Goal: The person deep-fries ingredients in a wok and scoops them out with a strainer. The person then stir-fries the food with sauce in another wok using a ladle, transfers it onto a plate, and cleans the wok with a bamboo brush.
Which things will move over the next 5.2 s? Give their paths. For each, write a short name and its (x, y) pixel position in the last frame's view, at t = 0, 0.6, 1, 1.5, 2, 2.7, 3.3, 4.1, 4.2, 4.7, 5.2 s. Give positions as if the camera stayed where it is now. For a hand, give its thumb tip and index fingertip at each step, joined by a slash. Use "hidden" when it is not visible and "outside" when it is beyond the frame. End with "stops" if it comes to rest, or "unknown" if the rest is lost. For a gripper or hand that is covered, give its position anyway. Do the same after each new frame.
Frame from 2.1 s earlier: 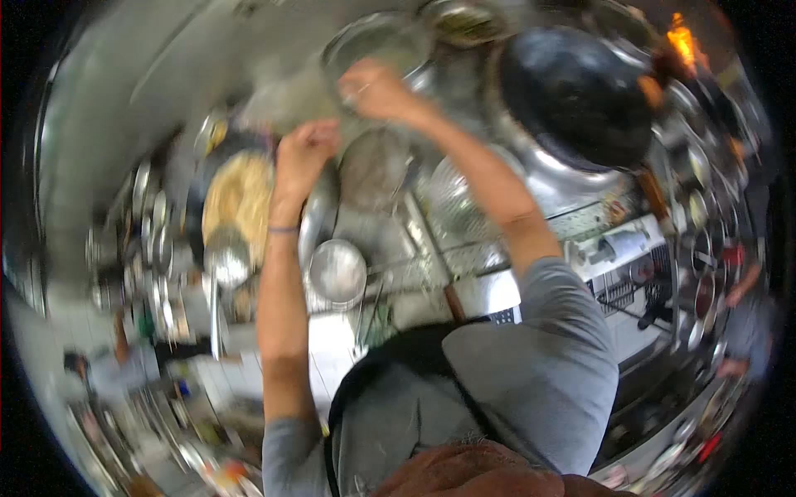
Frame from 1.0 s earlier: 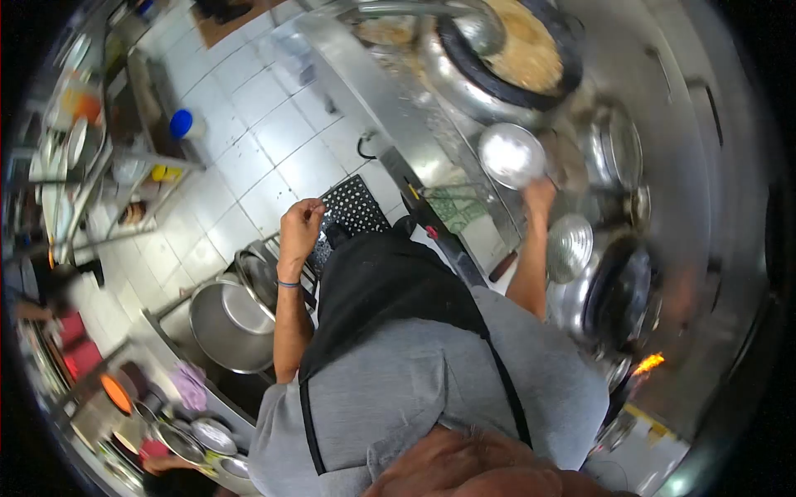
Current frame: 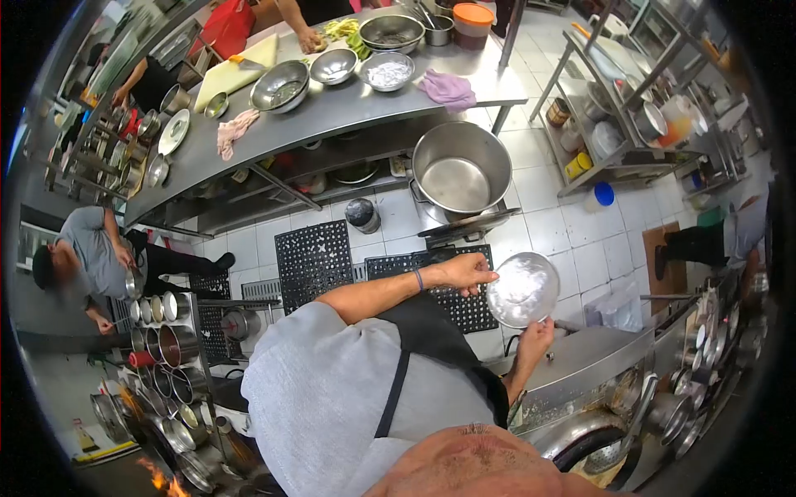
small steel bowl: (522, 290) (465, 203) (340, 47) (316, 37) (325, 39) (325, 39) hidden hidden hidden hidden hidden
wire mesh strainer: outside outside outside outside outside outside outside outside outside (582, 496) outside
left hand: (496, 277)/(483, 278) (442, 204)/(442, 204) (330, 63)/(332, 63) (317, 45)/(314, 47) (383, 84)/(382, 85) (500, 175)/(506, 171) (536, 273)/(541, 268) (582, 344)/(587, 342) (596, 350)/(600, 349) (619, 358)/(620, 361) (613, 367)/(614, 368)
right hand: (535, 321)/(542, 313) (507, 263)/(507, 261) (487, 242)/(490, 242) (480, 269)/(480, 272) (474, 279)/(477, 280) (473, 330)/(473, 329) (510, 413)/(515, 413) (447, 477)/(444, 490) (459, 491)/outside (551, 468)/(553, 473) (552, 473)/(553, 477)

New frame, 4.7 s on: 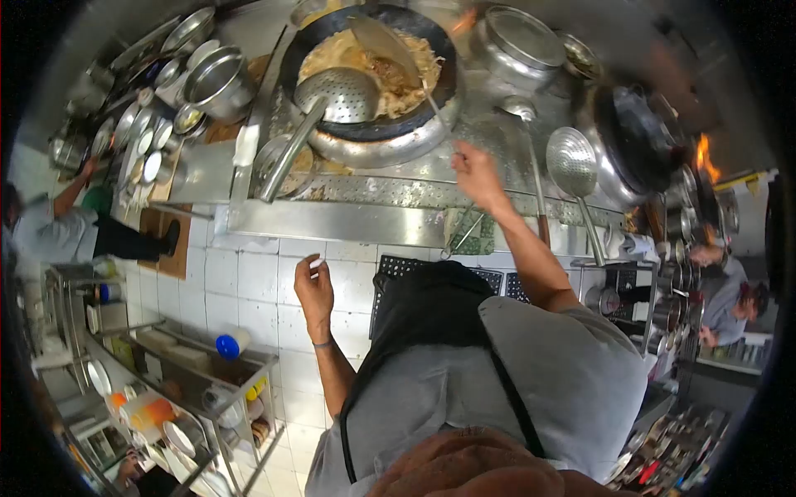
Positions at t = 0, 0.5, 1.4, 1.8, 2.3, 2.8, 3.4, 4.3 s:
wire mesh strainer: (384, 51) (448, 41) (443, 60) (438, 54) (420, 66) (445, 57) (443, 56) (454, 64)
perforated steel skimmer: (338, 96) (338, 96) (342, 98) (349, 109) (354, 104) (351, 60) (364, 77) (370, 55)
orange-brown fried chunks: hidden hidden hidden hidden hidden (372, 92) (381, 88) (382, 59)
left hand: (322, 265)/(317, 257) (329, 252)/(324, 245) (296, 175)/(286, 147) (294, 184)/(283, 153) (294, 181)/(283, 157) (313, 143)/(304, 146) (375, 145)/(366, 149) (388, 166)/(379, 174)
right hand: (458, 159)/(452, 144) (477, 169)/(471, 155) (491, 176)/(483, 157) (496, 177)/(486, 160) (483, 171)/(474, 158) (475, 159)/(462, 145) (461, 163)/(455, 147) (465, 171)/(454, 154)

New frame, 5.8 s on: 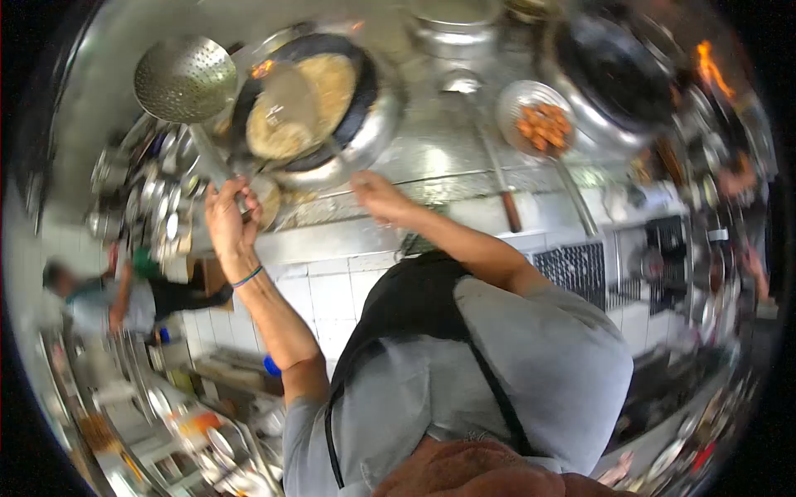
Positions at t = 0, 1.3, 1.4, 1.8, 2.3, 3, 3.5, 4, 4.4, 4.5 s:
wire mesh strainer: (289, 99) (289, 89) (276, 105) (254, 118) (314, 63) (268, 103) (278, 99) (278, 123) (249, 138) (239, 138)
perforated steel skimmer: (185, 78) (248, 209) stops
left hand: (237, 179)/(235, 181) (278, 294)/(293, 289) (279, 299)/(290, 294) (280, 295)/(286, 291) (287, 291)/(294, 287) (288, 296)/(292, 293) (286, 291)/(291, 288) (280, 255)/(287, 250) (294, 274)/(297, 269) (292, 272)/(294, 267)
right hand: (355, 186)/(353, 177) (383, 161)/(377, 145) (373, 167)/(366, 153) (347, 160)/(341, 149) (381, 121)/(378, 111) (368, 173)/(359, 158) (400, 152)/(388, 139) (350, 178)/(347, 172) (328, 175)/(319, 172) (322, 174)/(313, 171)

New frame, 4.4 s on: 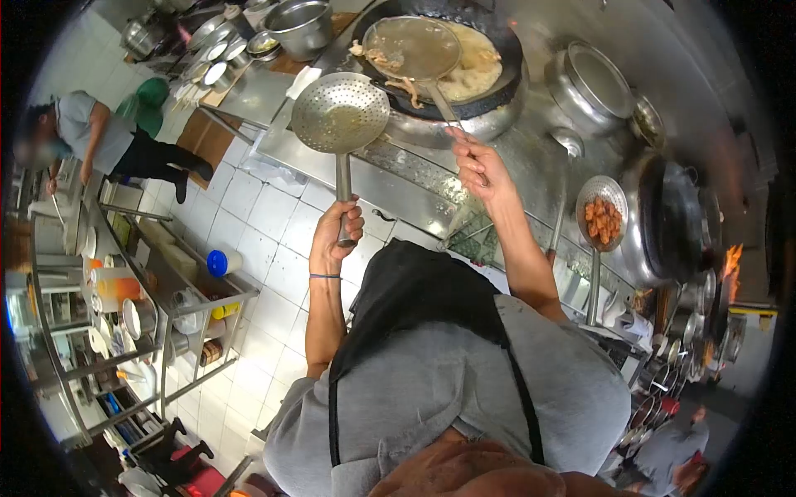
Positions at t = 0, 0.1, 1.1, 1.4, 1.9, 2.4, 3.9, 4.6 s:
wire mesh strainer: (413, 48) (404, 40) (435, 49) (412, 48) (360, 31) (468, 41) (507, 17) (414, 5)
perforated steel skimmer: (341, 113) (338, 111) (347, 124) (342, 111) (330, 102) (319, 104) (324, 109) (317, 90)
pale fried meat strips: (379, 57) (374, 52) (362, 126) (357, 114) (346, 102) (327, 109) (327, 115) (319, 95)
left hand: (350, 203)/(354, 199) (349, 199)/(352, 196) (343, 222)/(347, 216) (343, 207)/(347, 202) (324, 179)/(332, 177) (375, 154)/(376, 153) (333, 179)/(332, 183) (331, 179)/(327, 182)
right hand: (462, 140)/(452, 131) (457, 135)/(447, 125) (492, 171)/(486, 158) (473, 148)/(461, 136) (436, 144)/(428, 128) (493, 165)/(493, 149) (532, 117)/(534, 104) (481, 102)/(473, 89)

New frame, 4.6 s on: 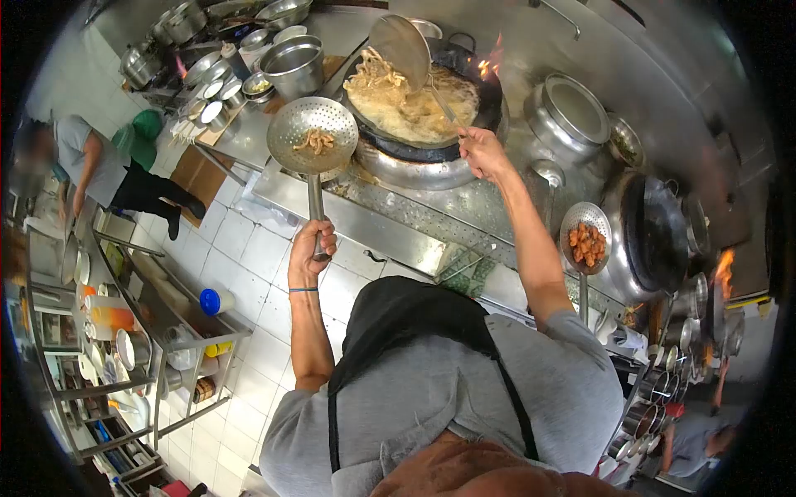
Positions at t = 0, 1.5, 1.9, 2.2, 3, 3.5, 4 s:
wire mesh strainer: (400, 52) (419, 97) (422, 106) (417, 75) (426, 69) (438, 96) (405, 91)
perforated steel skimmer: (312, 135) (317, 142) (314, 143) (297, 136) (291, 129) (293, 141) (305, 138)
pale fried meat strips: (315, 140) (320, 148) (317, 149) (299, 142) (300, 134) (301, 145) (313, 144)
right hand: (464, 143)/(456, 131) (465, 181)/(456, 170) (485, 193)/(473, 178) (476, 173)/(465, 160) (473, 194)/(471, 176) (461, 203)/(461, 187) (452, 197)/(448, 183)

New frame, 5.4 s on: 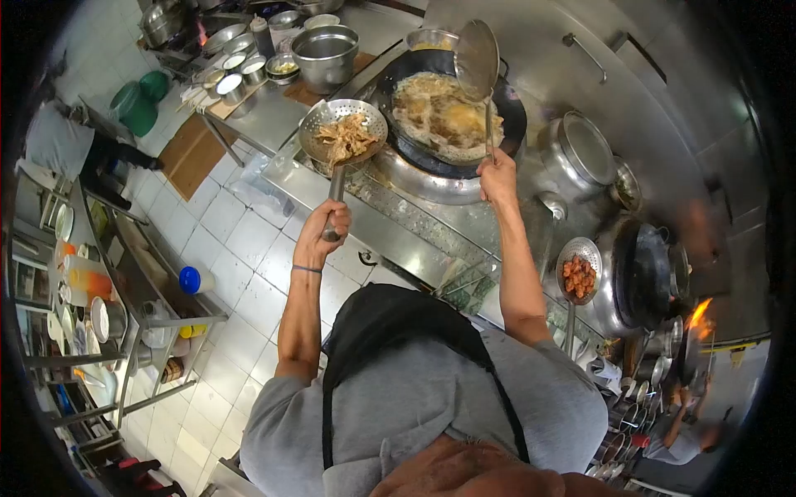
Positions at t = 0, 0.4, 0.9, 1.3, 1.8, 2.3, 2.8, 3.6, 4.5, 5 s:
wire mesh strainer: (476, 60) (480, 77) (457, 73) (440, 93) (433, 86) (429, 91) (465, 64) (512, 117) (466, 97) (430, 86)
perforated steel skimmer: (342, 132) (344, 119) (342, 124) (348, 122) (351, 115) (351, 120) (342, 122) (343, 126) (339, 133) (347, 134)
pale fried meat strips: (346, 135) (346, 125) (344, 130) (350, 127) (352, 120) (352, 127) (340, 128) (340, 132) (337, 139) (345, 141)
left hand: (341, 202)/(334, 208) (343, 198)/(337, 202) (342, 205)/(337, 209) (346, 198)/(343, 202) (348, 192)/(344, 196) (349, 198)/(343, 202) (338, 198)/(333, 201) (336, 207)/(330, 211) (336, 218)/(330, 224) (341, 217)/(335, 220)
right hand: (485, 162)/(484, 146) (473, 161)/(471, 146) (454, 159)/(453, 146) (448, 174)/(446, 168) (457, 184)/(453, 173) (459, 192)/(451, 181) (480, 182)/(479, 166) (507, 208)/(508, 195) (485, 209)/(483, 194) (459, 187)/(454, 175)

